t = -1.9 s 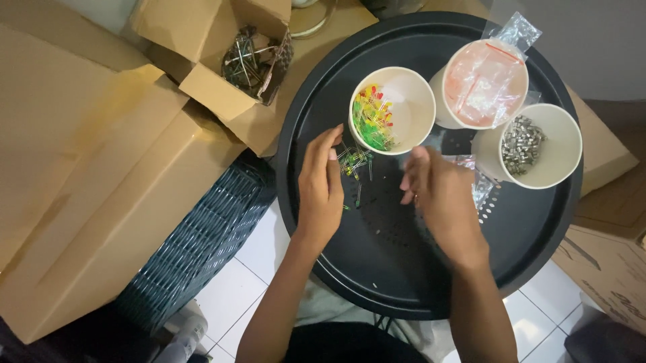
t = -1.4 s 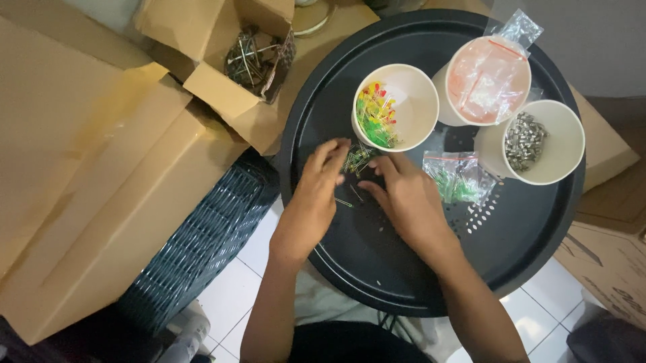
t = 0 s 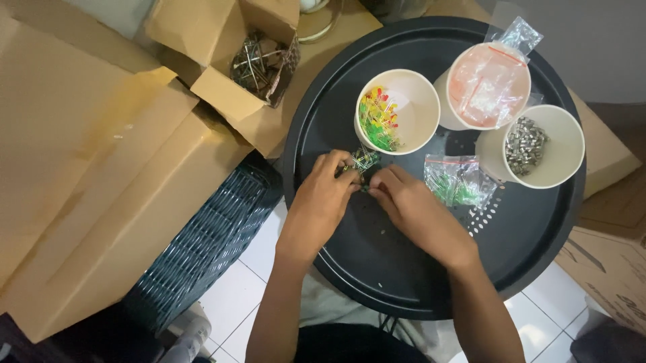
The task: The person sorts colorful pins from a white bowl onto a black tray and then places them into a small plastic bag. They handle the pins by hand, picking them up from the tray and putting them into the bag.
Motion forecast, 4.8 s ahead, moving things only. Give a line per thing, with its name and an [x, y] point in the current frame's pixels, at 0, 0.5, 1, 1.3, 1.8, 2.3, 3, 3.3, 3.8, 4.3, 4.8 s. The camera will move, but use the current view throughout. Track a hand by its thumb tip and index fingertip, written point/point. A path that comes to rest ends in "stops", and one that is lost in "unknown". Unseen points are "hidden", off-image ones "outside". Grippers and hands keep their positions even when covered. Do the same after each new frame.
bunch of green pins: [363, 176] [373, 184] [422, 199] [430, 201] [427, 201] hidden hidden hidden hidden hidden hidden
left hand: [358, 186]/[354, 185] [358, 182]/[362, 164] [406, 202]/[414, 193] [416, 204]/[423, 192] [411, 204]/[418, 191] [393, 188]/[396, 171] [348, 179]/[360, 155] [353, 175]/[361, 159] [358, 167]/[358, 159] [352, 164]/[356, 148] [382, 178]/[386, 161]
right hand: [369, 190]/[372, 193] [373, 202]/[375, 195] [420, 203]/[412, 194] [433, 202]/[429, 193] [423, 204]/[424, 200] [404, 180]/[401, 174] [378, 176]/[377, 162] [377, 173]/[380, 170] [373, 177]/[383, 182] [369, 176]/[372, 173] [395, 189]/[392, 180]

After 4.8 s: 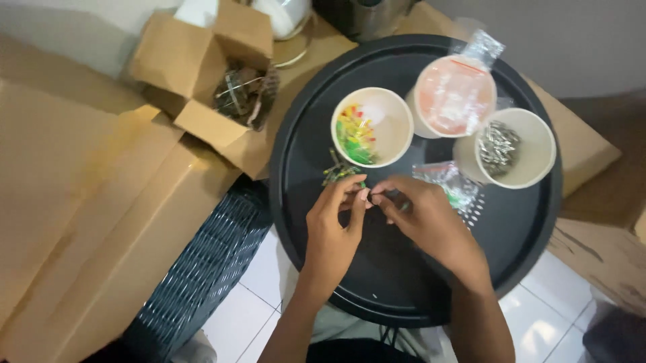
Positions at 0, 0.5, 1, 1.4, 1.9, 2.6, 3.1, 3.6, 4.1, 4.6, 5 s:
left hand: [363, 192]/[366, 175] [400, 203]/[405, 191] [400, 214]/[406, 199] [395, 205]/[403, 186] [339, 189]/[334, 166] [339, 192]/[333, 173] [335, 194]/[337, 175] [331, 207]/[339, 184] [338, 197]/[341, 193] [340, 191]/[338, 196] [356, 198]/[357, 204]
right hand: [377, 201]/[374, 192] [420, 206]/[411, 196] [414, 211]/[409, 209] [408, 194]/[407, 184] [352, 185]/[348, 179] [357, 184]/[347, 173] [357, 187]/[343, 183] [349, 186]/[344, 184] [353, 183]/[348, 181] [367, 189]/[358, 187] [394, 195]/[386, 185]

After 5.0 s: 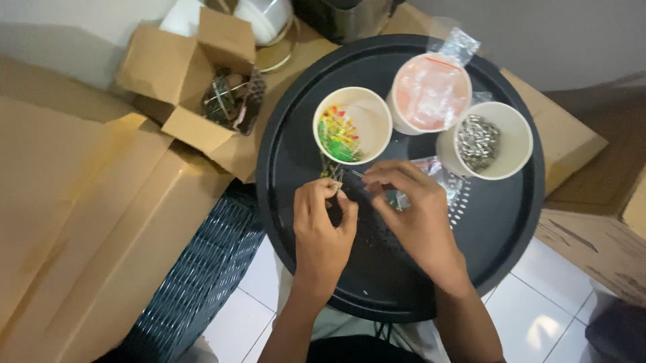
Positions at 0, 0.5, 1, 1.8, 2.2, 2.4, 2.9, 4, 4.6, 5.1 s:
left hand: [337, 193]/[337, 199] [384, 197]/[385, 200] [391, 209]/[389, 210] [381, 193]/[378, 187] [301, 182]/[301, 171] [301, 185]/[300, 173] [307, 202]/[307, 188] [313, 192]/[314, 179] [370, 193]/[374, 180] [393, 202]/[394, 187]
right hand: [372, 189]/[363, 179] [424, 175]/[408, 169] [397, 188]/[386, 182] [391, 174]/[376, 168] [343, 178]/[328, 174] [326, 183]/[315, 182] [320, 195]/[319, 191] [323, 193]/[315, 183] [377, 209]/[369, 180] [400, 212]/[394, 198]

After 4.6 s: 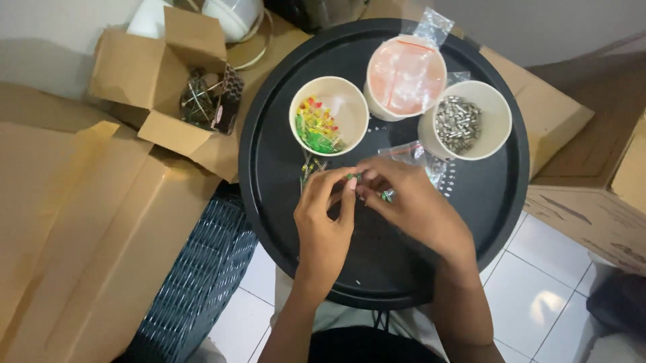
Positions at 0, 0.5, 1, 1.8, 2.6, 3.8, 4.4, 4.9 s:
bunch of green pins: [387, 195] [380, 190] [383, 196] [358, 191] stops
left hand: [351, 182]/[354, 170] [377, 191]/[377, 175] [375, 191]/[381, 176] [292, 186]/[291, 159] [297, 196]/[300, 176] [291, 190]/[295, 176] [304, 193]/[305, 175] [320, 179]/[317, 166]
right hand: [360, 198]/[350, 169] [384, 200]/[378, 186] [391, 187]/[384, 175] [329, 171]/[326, 156] [311, 188]/[307, 187] [322, 177]/[321, 173] [312, 182]/[309, 176] [325, 179]/[324, 171]

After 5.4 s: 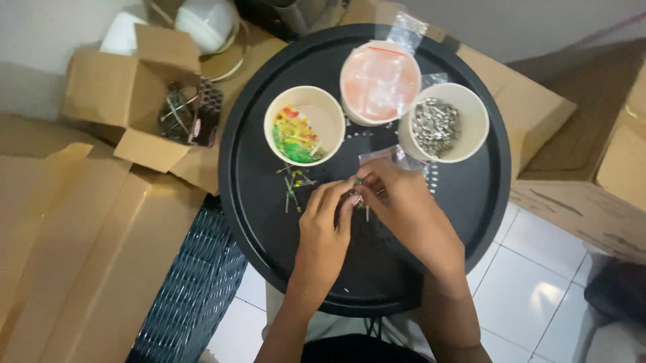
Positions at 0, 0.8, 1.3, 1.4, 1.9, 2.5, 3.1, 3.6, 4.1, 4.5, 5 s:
small clear zip bag: [383, 82] [383, 82] [383, 82] [383, 82] [383, 82] [383, 82] [383, 82] [383, 82] [383, 82] [382, 76] [429, 118]
left hand: [354, 197]/[356, 181] [373, 216]/[356, 180] [378, 219]/[356, 183] [378, 217]/[357, 182] [374, 213]/[360, 183] [365, 214]/[358, 185] [379, 177]/[377, 136] [400, 115]/[401, 64] [393, 103]/[392, 66] [394, 108]/[394, 67] [415, 115]/[387, 68]
right hand: [356, 187]/[357, 176] [383, 172]/[373, 165] [371, 183]/[362, 186] [372, 181]/[363, 185] [370, 176]/[363, 183] [369, 181]/[365, 182] [377, 156]/[367, 135] [406, 105]/[396, 88] [398, 115]/[404, 93] [410, 100]/[414, 88] [471, 125]/[475, 114]

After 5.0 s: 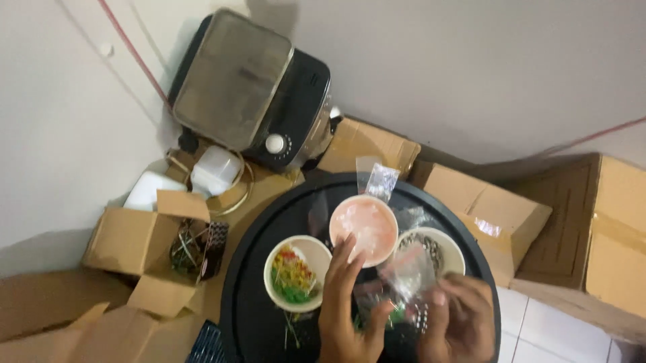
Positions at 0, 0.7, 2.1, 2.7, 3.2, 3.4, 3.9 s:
small clear zip bag: [407, 272] [382, 326] [372, 354] [364, 349] [359, 339] [361, 332] [358, 330]
left hand: [387, 303]/[361, 255] [373, 344]/[375, 328] [354, 347]/[367, 336] outside/[370, 335] [372, 341]/[363, 325] [374, 342]/[364, 322] [382, 358]/[357, 327]
right hand: [440, 294]/[442, 283] [384, 334]/[383, 320] outside outside outside [362, 358]/[364, 354] [361, 328]/[357, 319]

